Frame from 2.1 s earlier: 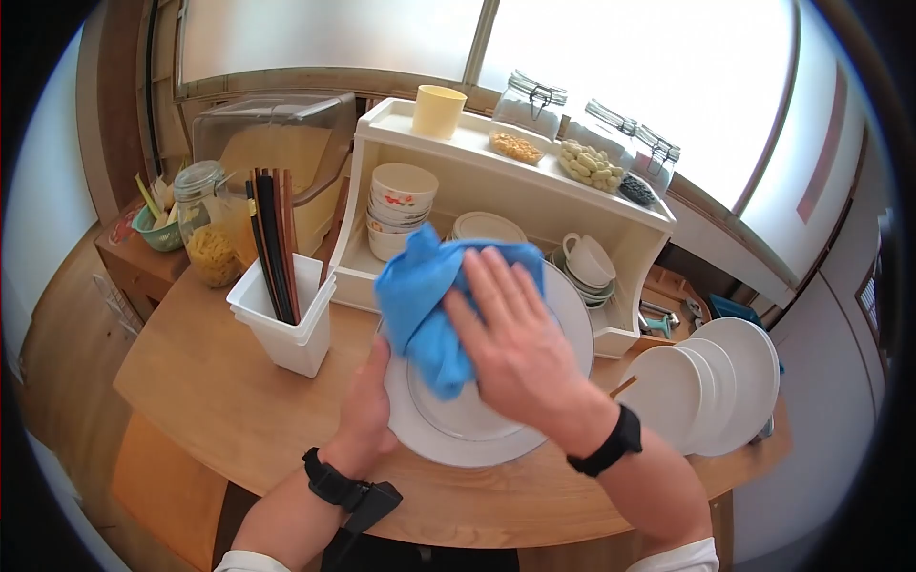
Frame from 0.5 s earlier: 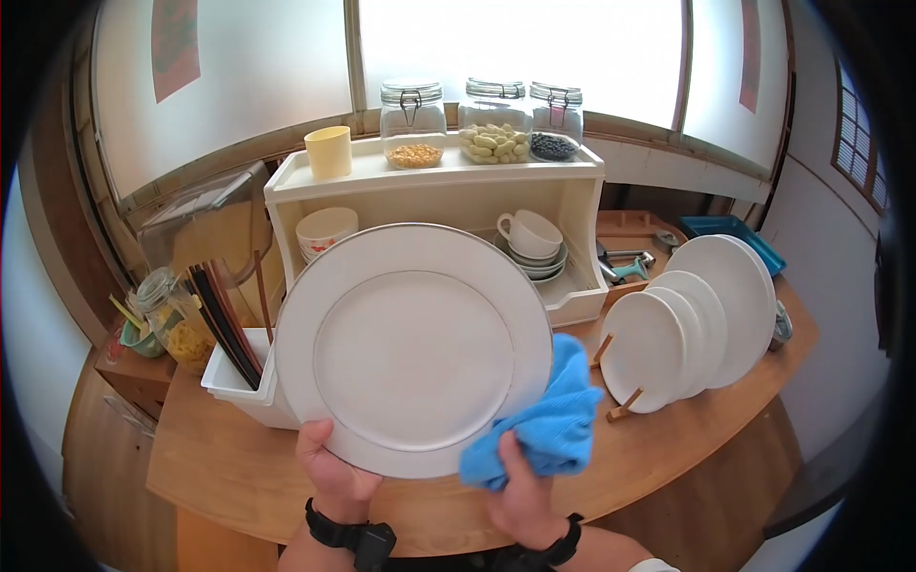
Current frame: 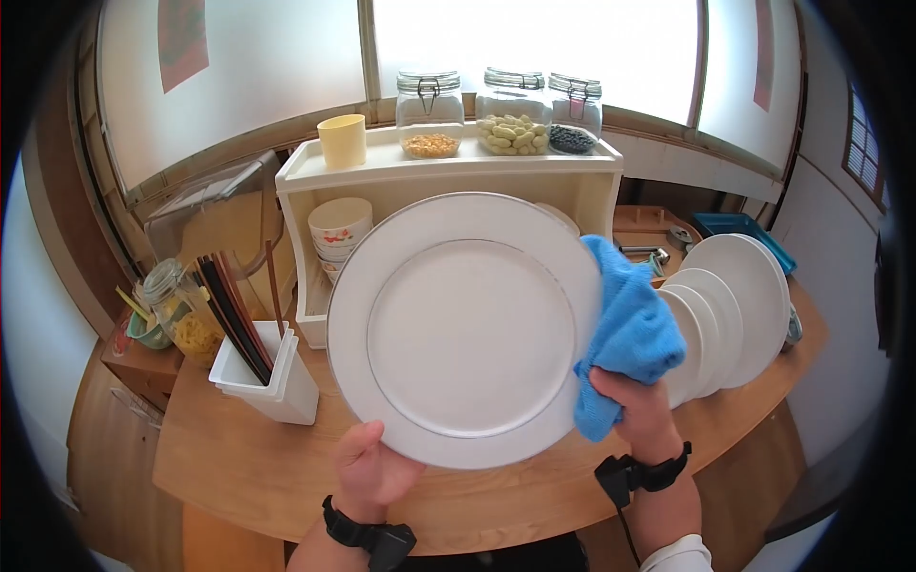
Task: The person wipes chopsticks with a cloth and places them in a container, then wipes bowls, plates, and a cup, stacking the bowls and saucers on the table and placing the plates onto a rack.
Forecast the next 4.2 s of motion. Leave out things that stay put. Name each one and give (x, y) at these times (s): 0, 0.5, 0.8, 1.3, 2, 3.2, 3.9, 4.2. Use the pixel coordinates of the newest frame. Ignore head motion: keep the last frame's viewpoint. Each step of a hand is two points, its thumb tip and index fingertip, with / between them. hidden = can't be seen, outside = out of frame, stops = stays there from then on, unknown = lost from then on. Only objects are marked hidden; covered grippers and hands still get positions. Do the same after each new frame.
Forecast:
blue cloth: (627, 329) (616, 429) (596, 382) (620, 373) (583, 395) (636, 456) (629, 487) (628, 481)
large silver-rimmed white plate: (467, 332) (458, 340) (420, 324) (454, 338) (429, 328) (529, 401) (561, 398) (536, 424)
left hand: (372, 424)/(406, 373) (390, 418)/(407, 373) (370, 408)/(384, 364) (393, 410)/(409, 371) (376, 405)/(388, 363) (370, 443)/(400, 377) (436, 514)/(439, 450) (417, 486)/(423, 442)
right hand: (593, 377)/(594, 341) (537, 459)/(565, 418) (577, 454)/(566, 383) (703, 351)/(619, 330) (621, 403)/(607, 344) (641, 438)/(636, 399) (646, 451)/(635, 434) (642, 455)/(627, 435)

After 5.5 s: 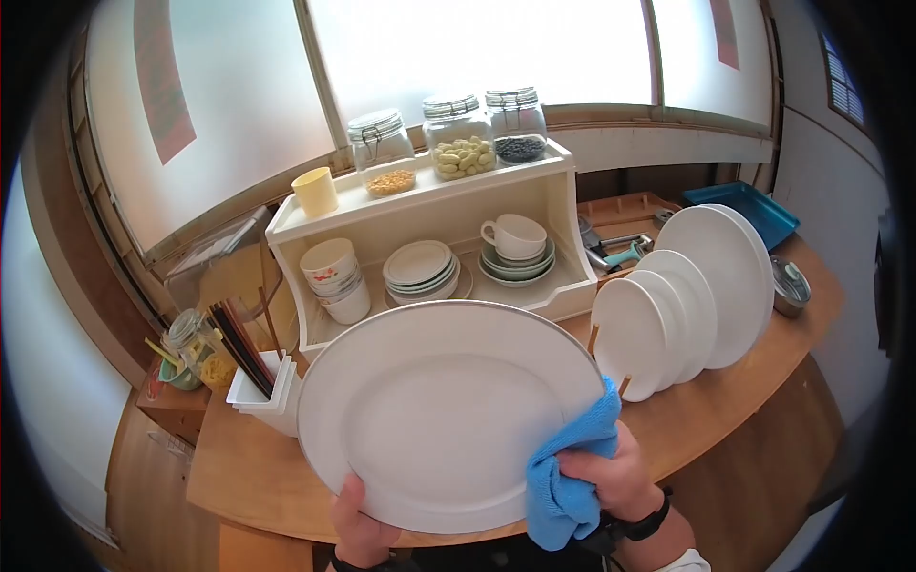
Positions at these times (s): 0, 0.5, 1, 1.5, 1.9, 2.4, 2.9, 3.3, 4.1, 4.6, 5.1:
blue cloth: (568, 472) (538, 500) (609, 479) (707, 466) (696, 474) (697, 469) (684, 468) (685, 463) (695, 457) (682, 462) (695, 451)
large silver-rimmed white plate: (451, 418) (439, 402) (503, 465) (589, 423) (713, 254) (729, 288) (705, 303) (702, 308) (704, 281) stops
large plain rimless white plate: (708, 286) (708, 286) (708, 286) (708, 286) (708, 286) (708, 286) (708, 286) (708, 286) (723, 308) (725, 316) (762, 305)
left hand: (349, 481)/(370, 437) (345, 506)/(366, 460) (495, 455)/(508, 429) (679, 352)/(711, 326) (744, 168)/(769, 143) (742, 228)/(772, 216) (726, 256)/(734, 241) (723, 259)/(729, 246) (749, 263)/(745, 266) (747, 274)/(745, 284) (787, 261)/(782, 269)
right hand: (564, 461)/(551, 432) (531, 486)/(530, 454) (581, 509)/(601, 472) (677, 473)/(673, 446) (677, 493)/(687, 465) (688, 493)/(690, 463) (677, 492)/(673, 466) (679, 486)/(677, 461) (693, 485)/(686, 452) (679, 477)/(677, 455) (706, 442)/(705, 423)

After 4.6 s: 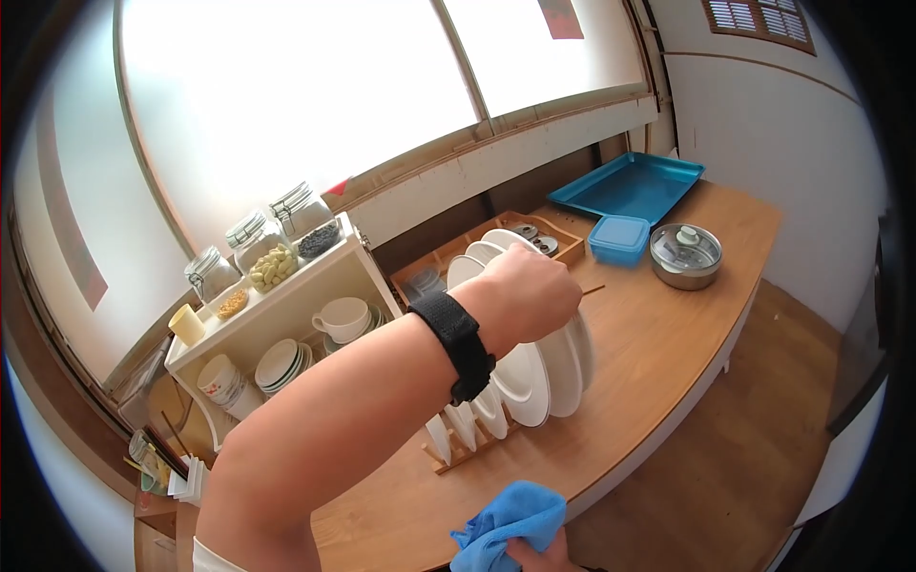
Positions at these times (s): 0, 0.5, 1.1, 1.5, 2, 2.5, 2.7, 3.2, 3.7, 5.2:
blue cloth: (511, 525) (532, 511) (456, 518) (328, 492) (215, 460) (213, 441) (261, 437) (214, 404) (288, 434) (293, 463)
large plain rimless white plate: (555, 347) (556, 344) (294, 411) (291, 465) (305, 463) (288, 461) (276, 452) (289, 455) (288, 459) (265, 430)
left hand: (534, 307)/(546, 315) (519, 301)/(520, 313) (196, 426)/(170, 373) (208, 507)/(203, 476) (231, 478)/(254, 463) (217, 476)/(236, 458) (208, 476)/(229, 458) (218, 480)/(239, 462) (214, 484)/(236, 467) (208, 496)/(224, 467)
right hand: (506, 542)/(505, 517) (539, 502)/(548, 476) (478, 486)/(505, 429) (320, 463)/(327, 429) (236, 482)/(201, 428) (236, 463)/(206, 436) (277, 461)/(253, 431) (220, 407)/(208, 384) (278, 442)/(294, 424) (277, 474)/(291, 455)

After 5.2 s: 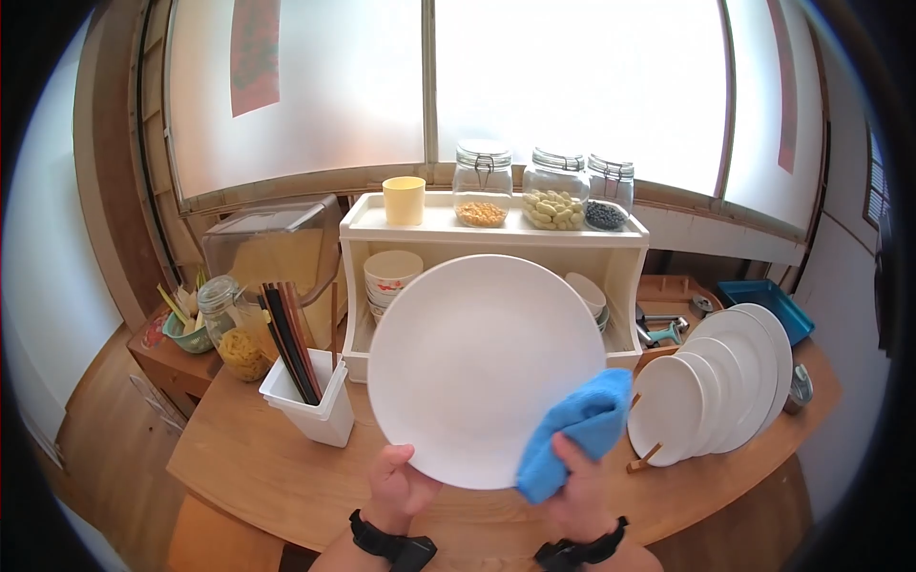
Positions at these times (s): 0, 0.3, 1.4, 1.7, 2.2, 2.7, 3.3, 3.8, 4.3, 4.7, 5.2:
blue cloth: (575, 429) (616, 424) (616, 467) (552, 460) (564, 424) (539, 440) (507, 468) (571, 415) (540, 433) (592, 369) (418, 455)
large plain rimless white plate: (488, 372) (502, 405) (513, 401) (485, 380) (499, 395) (490, 375) (484, 381) (501, 406) (481, 378) (487, 410) (482, 409)
left hand: (406, 441)/(427, 401) (410, 442)/(434, 410) (427, 445)/(447, 409) (413, 437)/(439, 402) (429, 441)/(449, 409) (406, 434)/(431, 398) (399, 435)/(427, 397) (422, 446)/(448, 417) (396, 436)/(421, 402) (406, 429)/(439, 406) (378, 428)/(421, 410)
right hand: (554, 438)/(555, 418) (588, 450)/(602, 419) (582, 474)/(577, 458) (521, 482)/(528, 462) (586, 419)/(586, 390) (573, 436)/(569, 413) (510, 486)/(516, 463) (611, 416)/(603, 391) (547, 458)/(552, 431) (615, 400)/(624, 369) (474, 474)/(439, 441)

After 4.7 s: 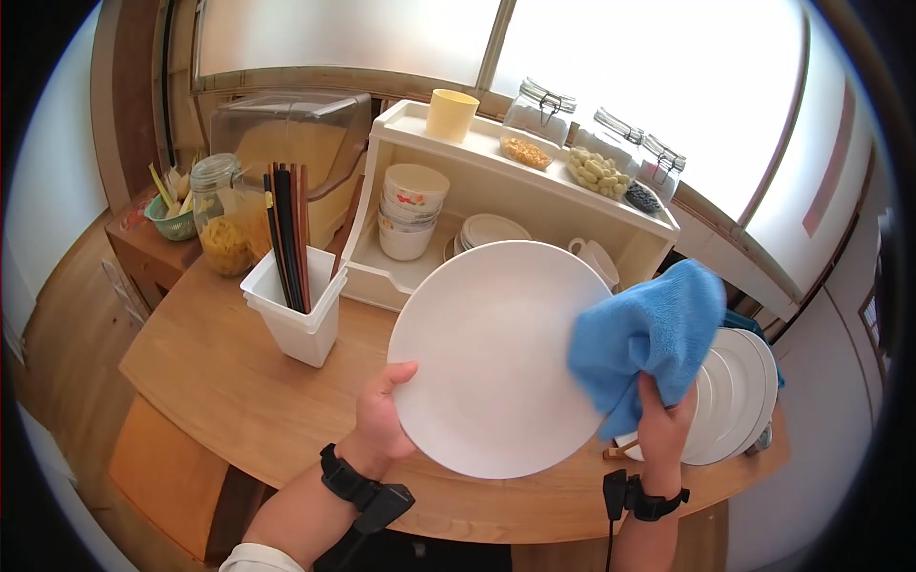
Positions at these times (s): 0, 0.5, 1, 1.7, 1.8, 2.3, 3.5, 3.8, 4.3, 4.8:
blue cloth: (644, 340) (444, 401) (494, 420) (505, 390) (453, 402) (592, 296) (533, 421) stops
large plain rimless white plate: (504, 359) (500, 356) (469, 341) (466, 338) (478, 344) (466, 333) (533, 384) (690, 388) (844, 377) (810, 378)
left hand: (410, 362)/(448, 342) (376, 355)/(432, 343) (387, 344)/(424, 325) (383, 343)/(417, 318) (384, 355)/(423, 335) (374, 355)/(400, 317) (410, 383)/(457, 348) (473, 441)/(518, 411) (510, 472)/(533, 463) (524, 485)/(537, 471)
right hand: (634, 381)/(647, 351) (479, 429)/(450, 384) (514, 452)/(505, 417) (531, 419)/(533, 386) (484, 435)/(475, 395) (605, 316)/(602, 290) (651, 427)/(634, 398) (769, 438)/(760, 421) unknown

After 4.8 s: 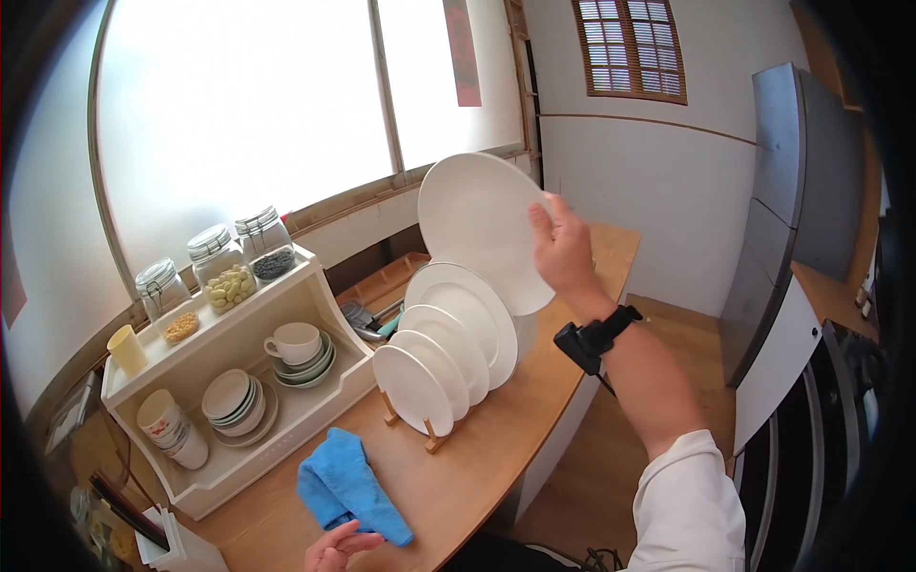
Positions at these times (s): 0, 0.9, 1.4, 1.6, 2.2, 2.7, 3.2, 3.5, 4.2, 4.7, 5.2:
blue cloth: (348, 486) (348, 486) (348, 486) (348, 486) (348, 486) (348, 486) (348, 486) (348, 486) (348, 486) (361, 505) (294, 434)
large plain rimless white plate: (488, 235) (464, 281) (470, 298) stops
white wide-rimmed plate: (522, 332) (522, 332) (522, 332) (522, 332) (522, 332) (483, 293) (482, 273) (492, 209) (276, 482) (227, 482) (238, 489)
left hand: (334, 547)/(359, 524) (360, 563)/(376, 536) (370, 565)/(385, 539) (376, 567)/(388, 541) (380, 566)/(389, 542) (379, 567)/(388, 544) (375, 563)/(382, 539) (376, 566)/(382, 537) (207, 534)/(234, 498) (185, 538)/(193, 506) (202, 529)/(217, 501)
right hand: (536, 204)/(536, 197) (491, 258)/(492, 253) (487, 271)/(485, 263) (481, 272)/(479, 265) (473, 255)/(475, 245) (498, 275)/(499, 276) (513, 244)/(512, 240) (537, 177)/(546, 170) (324, 424)/(306, 425) (341, 525)/(318, 499) (300, 474)/(267, 449)

